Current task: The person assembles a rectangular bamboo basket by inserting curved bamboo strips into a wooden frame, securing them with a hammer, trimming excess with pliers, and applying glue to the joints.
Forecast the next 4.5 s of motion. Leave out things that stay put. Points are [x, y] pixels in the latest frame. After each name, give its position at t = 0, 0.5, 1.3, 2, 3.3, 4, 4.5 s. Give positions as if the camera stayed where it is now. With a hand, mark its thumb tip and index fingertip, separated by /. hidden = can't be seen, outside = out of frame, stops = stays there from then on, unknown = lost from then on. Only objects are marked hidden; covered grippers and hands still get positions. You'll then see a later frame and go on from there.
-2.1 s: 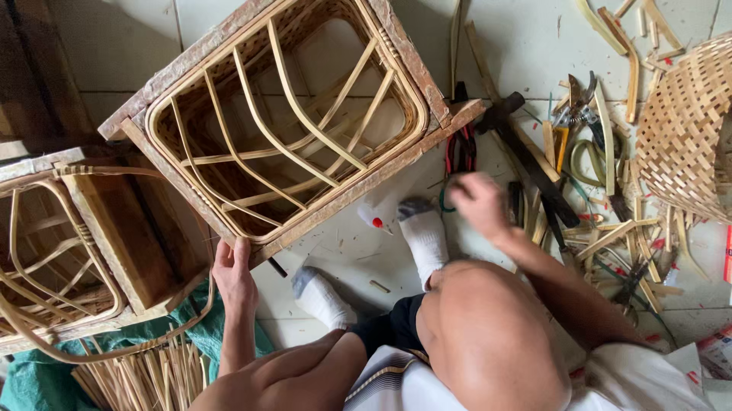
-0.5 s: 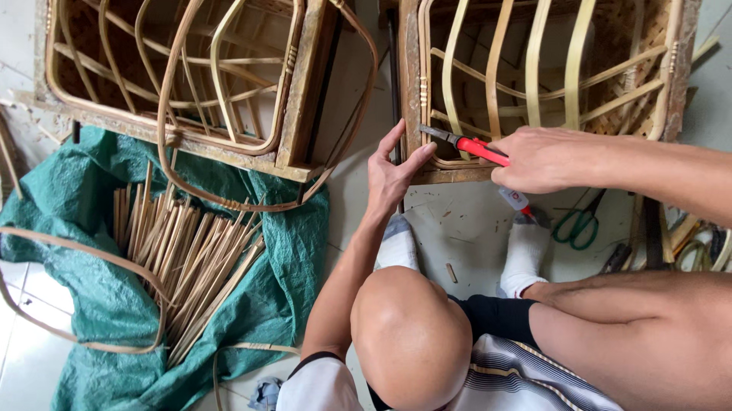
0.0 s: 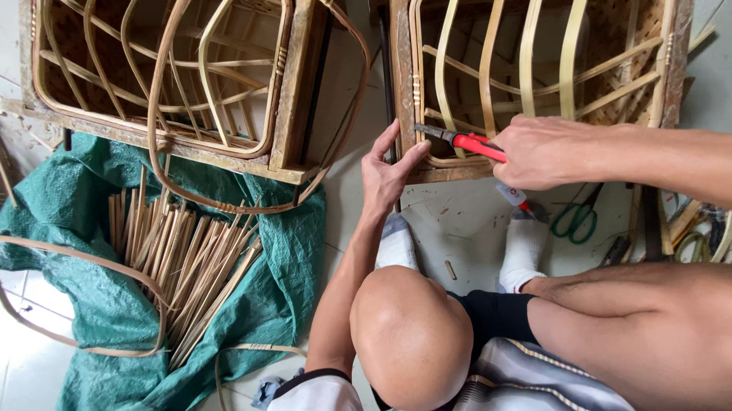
red-handled pliers: [465, 142] [557, 123] [602, 192] [632, 240] stops
small glue bottle with red cap: [514, 196] [514, 196] [514, 196] [586, 185] [633, 2] outside outside
wooden frame with rectangular bamboo basket: [538, 63] [554, 62] [554, 62] [554, 62] [554, 62] [545, 65] [545, 63]
left hand: [425, 146]/[400, 119] [390, 145]/[386, 126] [397, 138]/[396, 120] [432, 148]/[429, 124] [491, 139]/[482, 88] [455, 161]/[416, 121] [454, 161]/[413, 121]
right hand: [507, 169]/[524, 174] [581, 161]/[580, 156] [595, 226]/[619, 207] [582, 197]/[579, 175] [613, 32]/outside outside outside

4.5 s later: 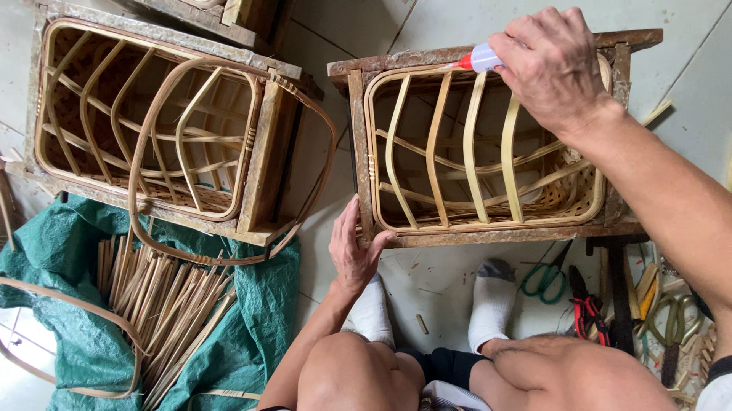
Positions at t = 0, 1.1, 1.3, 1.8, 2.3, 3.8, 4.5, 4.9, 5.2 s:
small glue bottle with red cap: [483, 58] [419, 53] [415, 50] [407, 96] [341, 110] [409, 194] [492, 215] [490, 209] [538, 218]
wooden frame with rectangular bamboo basket: [486, 143] [495, 144] [493, 141] [478, 112] [478, 109] [482, 109] [480, 110] [475, 114] [475, 113]
left hand: [396, 234]/[354, 200] [395, 235]/[351, 201] [395, 236]/[351, 203] [311, 162]/[307, 144] [335, 174]/[317, 157] [336, 178]/[328, 159] stops
right hand: [502, 61]/[506, 50] [435, 35]/[444, 39] [440, 23]/[450, 33] [413, 85]/[400, 69] [349, 95]/[333, 87] [411, 209]/[416, 186] [497, 234]/[495, 202] [498, 225]/[497, 199] [543, 234]/[546, 204]

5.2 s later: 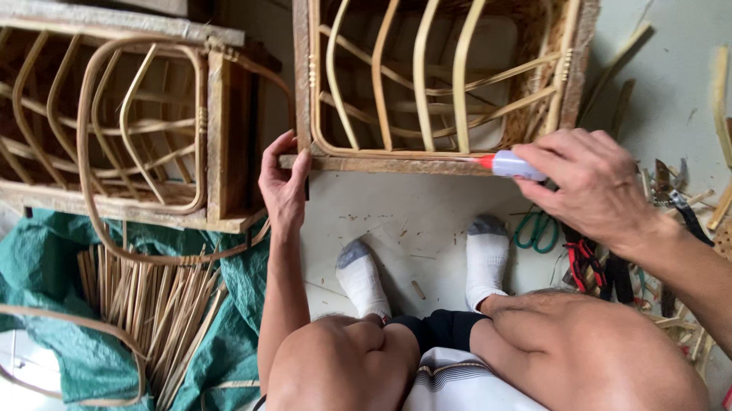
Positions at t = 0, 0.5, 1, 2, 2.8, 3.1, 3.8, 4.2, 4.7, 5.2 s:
small glue bottle with red cap: [511, 166] [517, 162] [590, 178] [574, 148] [575, 112] [586, 95] outside outside outside outside
wooden frame with rectangular bamboo basket: [440, 66] [436, 70] [426, 68] [426, 69] [426, 69] [427, 68] [433, 73] [435, 71] [438, 68] [430, 70]
right hand: [519, 182]/[517, 150] [530, 179]/[524, 151] [582, 199]/[589, 180] [578, 155]/[573, 164] [578, 111]/[572, 124] [588, 96]/[580, 108] [610, 0]/outside outside outside outside

